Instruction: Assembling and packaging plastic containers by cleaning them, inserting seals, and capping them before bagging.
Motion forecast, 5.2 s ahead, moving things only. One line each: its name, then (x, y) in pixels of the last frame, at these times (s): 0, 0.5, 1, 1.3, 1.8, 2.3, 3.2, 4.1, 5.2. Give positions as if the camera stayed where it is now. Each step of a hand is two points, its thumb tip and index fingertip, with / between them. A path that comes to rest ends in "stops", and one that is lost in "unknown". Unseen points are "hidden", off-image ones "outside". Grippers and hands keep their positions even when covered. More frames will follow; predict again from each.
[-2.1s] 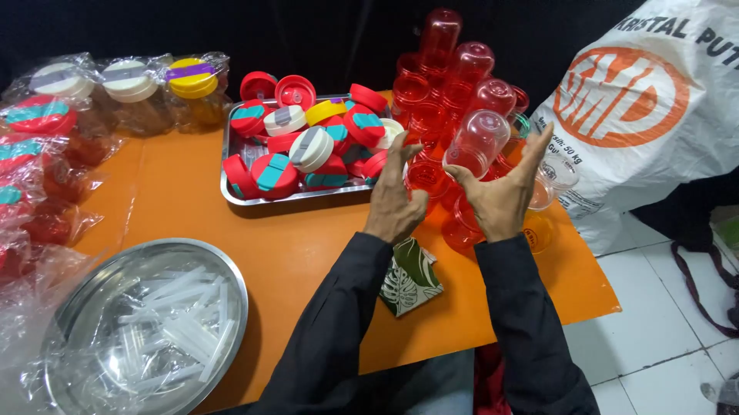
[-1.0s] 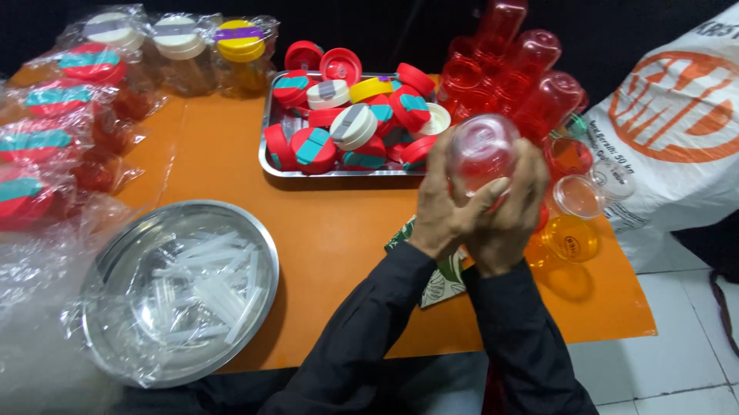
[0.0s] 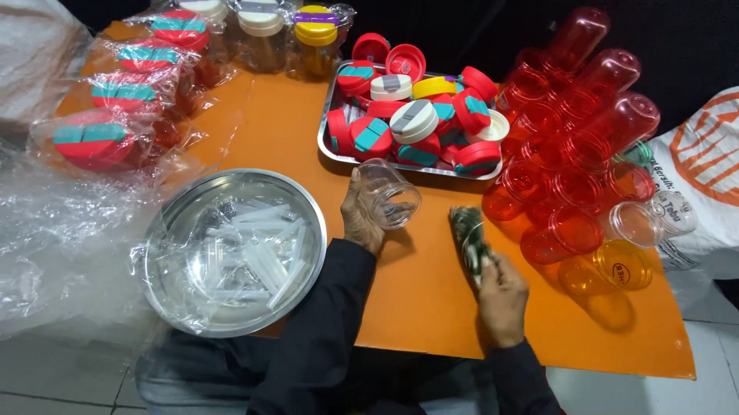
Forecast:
clear plastic jar: (387, 194) (395, 199) (389, 206) (387, 203) (389, 205) (393, 204) stops
green leaf-patterned cloth: (469, 242) (396, 207) (384, 211) (388, 207) (389, 205) (394, 206) (395, 201) stops
left hand: (354, 167)/(385, 168) (380, 176)/(398, 180) (378, 187)/(388, 184) (369, 181)/(386, 186) (377, 186)/(393, 183) (387, 192)/(396, 176) (378, 185)/(381, 194) (372, 175)/(390, 186) (384, 178)/(386, 186)
right hand: (488, 262)/(482, 253) (386, 232)/(386, 231) (377, 247)/(369, 203) (361, 247)/(365, 204) (361, 248)/(371, 208) (354, 252)/(373, 203) (374, 251)/(377, 224) (372, 249)/(378, 215) (377, 243)/(372, 205)

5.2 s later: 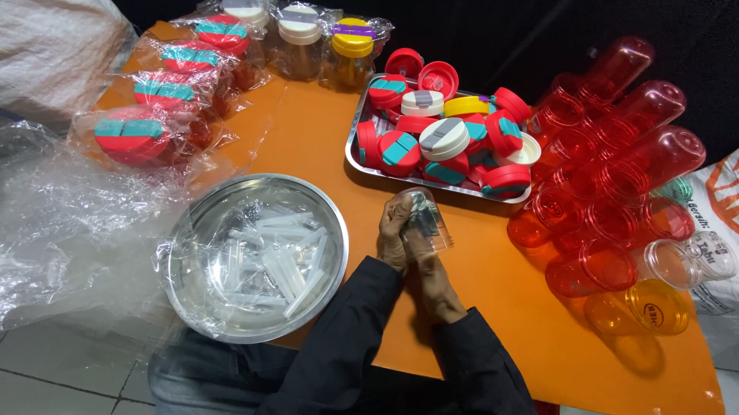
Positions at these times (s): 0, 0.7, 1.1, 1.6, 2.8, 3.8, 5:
clear plastic jar: (423, 222) (421, 224) (418, 225) (415, 219) (421, 228) (417, 219) (407, 214)
green leaf-patterned cloth: (423, 216) (420, 215) (415, 217) (414, 217) (441, 201) (446, 202) (428, 208)
left hand: (414, 194)/(414, 203) (405, 198)/(408, 203) (401, 197)/(408, 208) (408, 204)/(422, 203) (410, 195)/(423, 192) (402, 194)/(426, 193) (406, 192)/(406, 201)
right hand: (401, 260)/(397, 220) (399, 260)/(395, 217) (398, 263)/(392, 229) (374, 267)/(386, 253) (444, 232)/(439, 198) (443, 229)/(445, 206) (424, 243)/(427, 216)

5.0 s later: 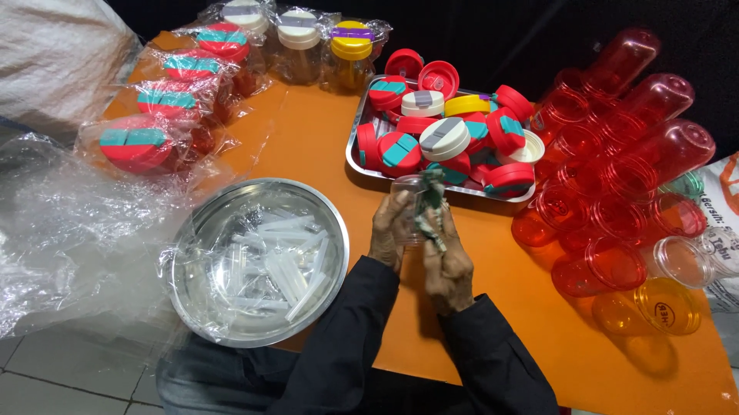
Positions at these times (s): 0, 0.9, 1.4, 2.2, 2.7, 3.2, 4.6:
clear plastic jar: (411, 211) (431, 224) (430, 218) (437, 218) (430, 214) (438, 224) (436, 211)
green leaf-patterned cloth: (432, 205) (461, 190) (449, 191) (469, 198) (441, 203) (461, 210) (427, 200)
left hand: (409, 189)/(410, 198) (436, 210)/(440, 198) (432, 209)/(435, 198) (437, 210)/(432, 198) (427, 201)/(425, 195) (439, 220)/(439, 197) (442, 212)/(435, 197)
right hand: (429, 241)/(432, 213) (451, 227)/(453, 204) (436, 229)/(451, 195) (464, 229)/(453, 223) (439, 245)/(430, 214) (474, 205)/(436, 217) (404, 258)/(416, 208)

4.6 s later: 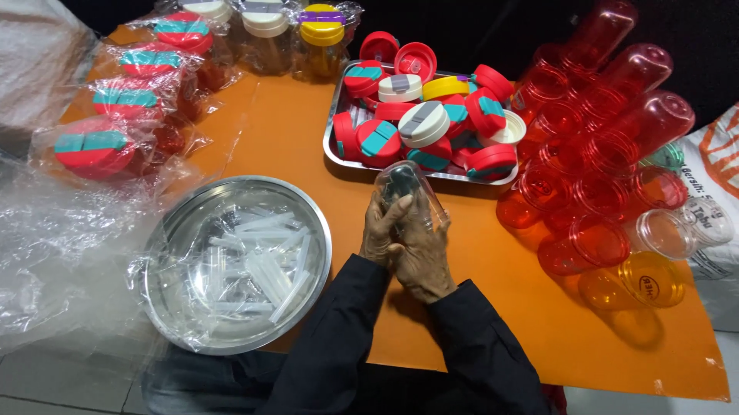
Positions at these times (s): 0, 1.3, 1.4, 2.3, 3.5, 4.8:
clear plastic jar: (410, 198) (420, 206) (422, 205) (418, 202) (434, 202) (448, 207)
green leaf-patterned cloth: (401, 187) (406, 192) (404, 195) (468, 271) (453, 279) (453, 279)
left hand: (416, 198)/(408, 184) (423, 221)/(402, 206) (426, 199)/(409, 204) (398, 189)/(396, 195) (402, 212)/(395, 183) (393, 218)/(401, 197)
right hand: (381, 247)/(391, 196) (385, 252)/(387, 202) (391, 248)/(388, 204) (471, 249)/(484, 262) (427, 213)/(454, 160) (407, 144)/(429, 105)

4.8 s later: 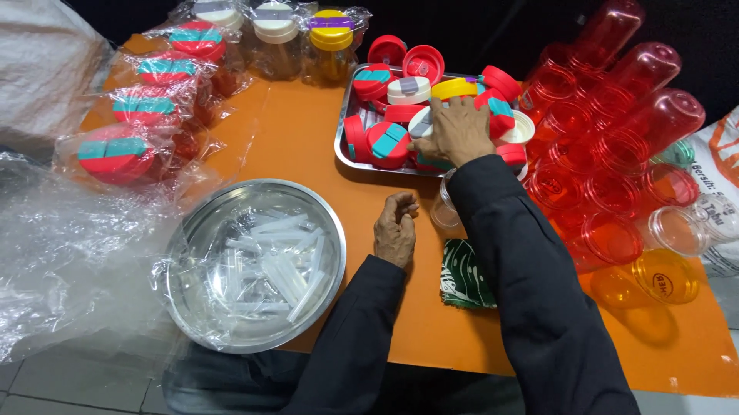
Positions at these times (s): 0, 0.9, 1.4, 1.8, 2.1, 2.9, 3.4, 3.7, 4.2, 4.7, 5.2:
green leaf-patterned cloth: (465, 274) (465, 274) (465, 274) (465, 274) (481, 272) (398, 239) (393, 235) (404, 234) (415, 237) (402, 220) (392, 243)
white lid with grey flip tab: (424, 123) (420, 201) (413, 238) (404, 233) (405, 232) (391, 228) (391, 232) (397, 234) (394, 229) (393, 235) (397, 228)
left hand: (402, 219)/(410, 197) (380, 199)/(396, 194) (384, 207)/(392, 238) (372, 203)/(416, 214) (380, 205)/(415, 207) (379, 208)/(402, 200) (379, 210)/(406, 200) (376, 210)/(400, 206) (367, 204)/(391, 208) (371, 208)/(391, 206) (376, 215)/(392, 204)
right hand: (416, 145)/(436, 106) (455, 170)/(413, 181) (444, 216)/(400, 240) (444, 274)/(461, 263) (483, 300)/(470, 266) (397, 288)/(407, 229) (389, 310)/(382, 233) (397, 287)/(413, 217) (424, 249)/(423, 235) (397, 253)/(405, 235) (386, 286)/(380, 239)

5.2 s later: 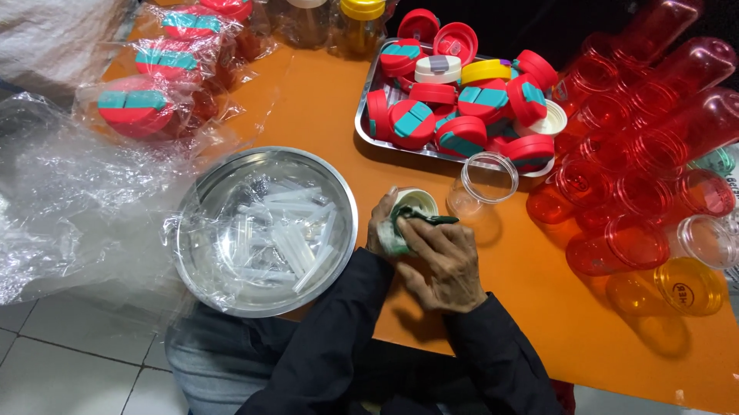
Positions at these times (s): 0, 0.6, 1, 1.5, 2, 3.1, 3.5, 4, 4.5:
green leaf-patterned cloth: (410, 227) (418, 200) (413, 217) (445, 211) (427, 220) (409, 229) (424, 205) (429, 207) (450, 213)
left hand: (392, 199)/(409, 190) (389, 192)/(412, 190) (392, 202)/(415, 201) (394, 191)/(419, 195) (384, 187)/(402, 193) (399, 194)/(425, 191) (385, 193)/(411, 187) (386, 192)/(410, 193) (386, 190)/(402, 199)
right hand: (397, 271)/(396, 223) (406, 261)/(420, 227) (421, 243)/(413, 219) (443, 221)/(446, 220) (432, 244)/(423, 232) (414, 266)/(417, 217) (418, 277)/(425, 230) (415, 241)/(429, 218) (452, 240)/(449, 235)

